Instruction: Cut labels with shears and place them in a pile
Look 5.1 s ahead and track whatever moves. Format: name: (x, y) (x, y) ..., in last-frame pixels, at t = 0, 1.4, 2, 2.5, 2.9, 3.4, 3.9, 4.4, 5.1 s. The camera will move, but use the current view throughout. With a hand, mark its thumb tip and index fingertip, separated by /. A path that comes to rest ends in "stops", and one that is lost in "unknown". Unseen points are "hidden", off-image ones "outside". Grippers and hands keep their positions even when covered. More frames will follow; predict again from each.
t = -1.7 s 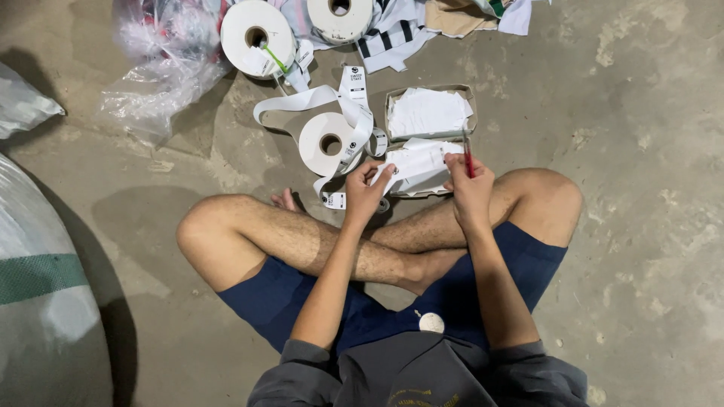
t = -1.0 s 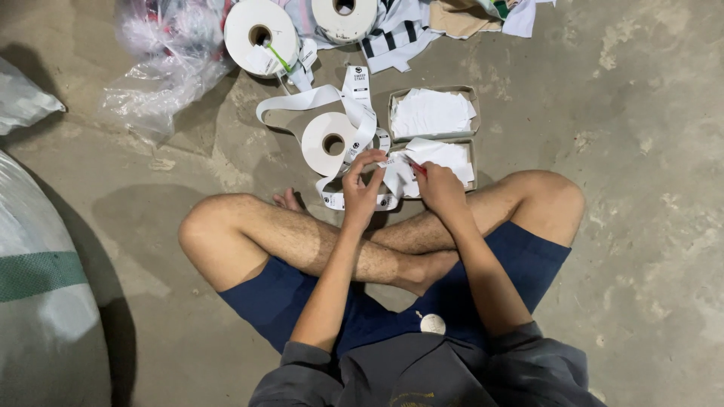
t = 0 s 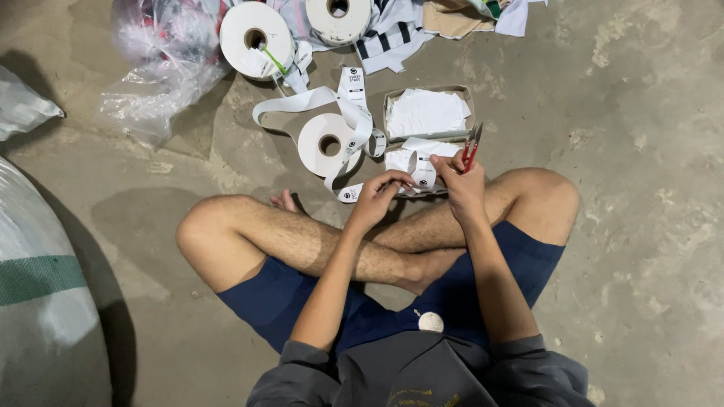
red thread shears: (471, 149) (447, 156) (442, 163) (445, 162) (445, 159) (446, 159) (445, 162) (454, 153) (413, 166)
white printed label strip: (413, 175) (399, 166) (399, 171) (399, 172) (400, 172) (400, 173) (402, 173) (401, 174) (377, 162)
left hand: (398, 182)/(413, 178) (404, 179)/(392, 158) (404, 176)/(398, 162) (402, 174)/(398, 167) (402, 174)/(398, 166) (398, 171)/(397, 167) (399, 171)/(403, 169) (405, 173)/(407, 167) (370, 161)/(371, 158)
right hand: (433, 157)/(460, 170) (411, 174)/(441, 178) (410, 175)/(441, 184) (410, 172)/(441, 183) (409, 172)/(439, 184) (413, 174)/(443, 185) (406, 175)/(440, 184) (411, 173)/(443, 181) (411, 174)/(413, 165)

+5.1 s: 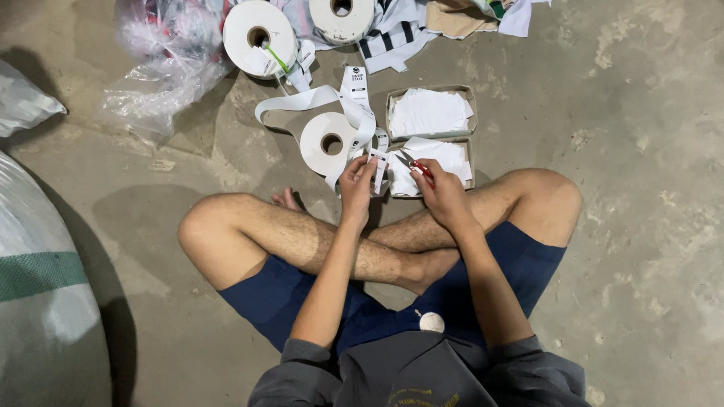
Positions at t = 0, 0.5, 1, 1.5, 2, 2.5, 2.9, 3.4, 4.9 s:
red thread shears: (415, 166) (410, 168) (410, 167) (410, 166) (410, 165) (410, 165) (457, 148) (465, 153) (462, 128)
white printed label strip: (379, 162) (380, 159) (385, 163) (386, 163) (388, 164) (388, 167) (387, 174) (392, 170) (380, 154)
cut white label: hidden hidden hidden hidden hidden hidden (454, 142) (451, 149) (435, 117)
left hand: (372, 160)/(373, 157) (373, 161)/(374, 157) (384, 162)/(385, 156) (385, 162)/(386, 157) (391, 165)/(391, 158) (395, 167)/(395, 160) (396, 168)/(396, 162) (391, 167)/(389, 164) (391, 172)/(356, 130)
right hand: (414, 174)/(416, 165) (408, 178)/(412, 163) (408, 177)/(414, 163) (409, 176)/(413, 164) (408, 177)/(412, 164) (406, 176)/(412, 163) (458, 153)/(458, 145) (445, 155)/(443, 155) (456, 122)/(445, 120)

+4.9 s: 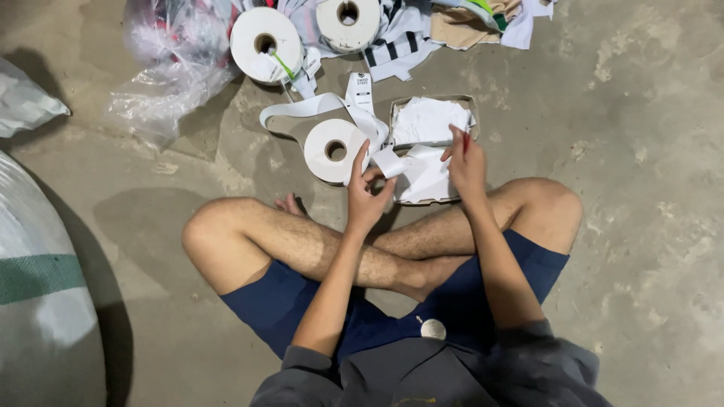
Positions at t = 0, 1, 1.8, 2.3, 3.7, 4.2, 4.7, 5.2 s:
red thread shears: (466, 138) (450, 179) (451, 178) (454, 170) (446, 178) stops
white printed label strip: (385, 162) (402, 176) (405, 181) (402, 182) (409, 185) stops
left hand: (395, 180)/(362, 138) (387, 179)/(385, 150) (395, 180)/(402, 163) (397, 174)/(401, 174) (409, 180)/(412, 175) stops
right hand: (460, 132)/(449, 129) (442, 174)/(417, 189) (440, 174)/(415, 190) (436, 173)/(417, 170) (422, 184)/(423, 181) stops

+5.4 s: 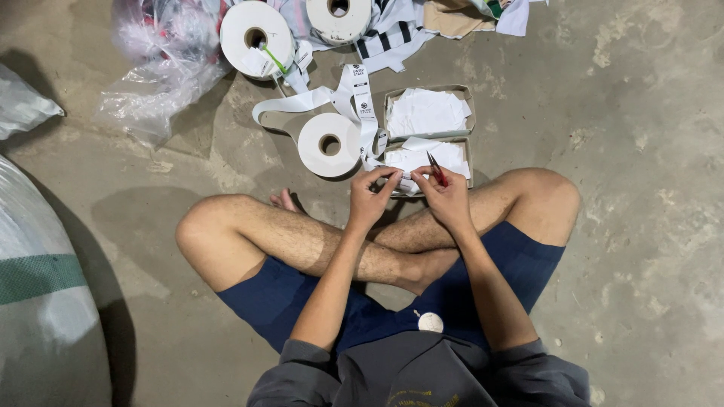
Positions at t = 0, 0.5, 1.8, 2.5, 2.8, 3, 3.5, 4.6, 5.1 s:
red thread shears: (437, 171) (434, 171) (445, 162) (442, 163) (430, 163) (418, 168) (411, 168) stops
white printed label strip: (404, 177) (404, 180) (406, 173) (405, 173) (392, 164) (379, 160) (380, 161) (385, 165) (387, 168)
left hand: (402, 173)/(403, 169) (402, 175)/(403, 173) (407, 177)/(408, 163) (408, 178)/(405, 168) (389, 167)/(391, 165) (374, 161)/(376, 158) (377, 158)/(380, 157) (389, 163)/(390, 160) (398, 168)/(399, 163)
right hand: (413, 177)/(414, 174) (413, 177)/(413, 175) (423, 167)/(422, 167) (421, 168)/(422, 167) (438, 160)/(421, 160) (418, 172)/(416, 164) (410, 177)/(411, 161) stops

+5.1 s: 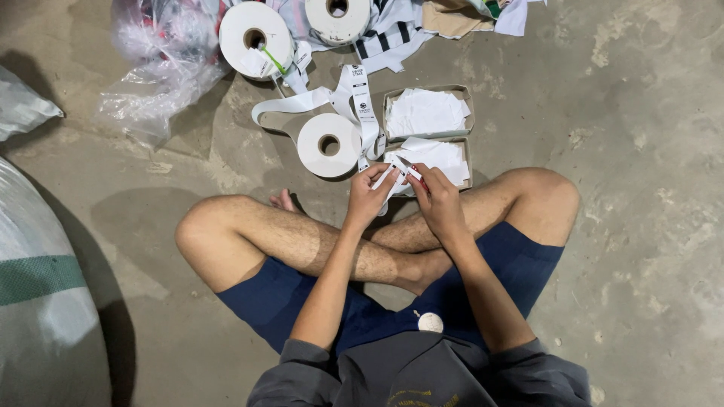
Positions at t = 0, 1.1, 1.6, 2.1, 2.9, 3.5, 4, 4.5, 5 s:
red thread shears: (411, 170) (500, 141) (495, 116) (421, 130) (459, 147) (440, 161) stops
white printed label strip: (387, 170) (376, 169) (366, 168) (370, 169) (407, 169) (396, 165) (398, 172) stops
cut white label: hidden (474, 136) (464, 116) (406, 127) hidden hidden hidden hidden hidden
left hand: (398, 169)/(399, 164) (381, 163)/(382, 160) (364, 169)/(368, 160) (366, 171)/(371, 160) (400, 182)/(411, 181) (396, 172)/(394, 168) (400, 174)/(387, 154) (399, 172)/(398, 163) (397, 170)/(397, 163)
right hand: (408, 177)/(413, 164) (484, 134)/(483, 136) (482, 112)/(477, 128) (412, 128)/(423, 127) (424, 153)/(448, 162) (408, 168)/(433, 172) stops

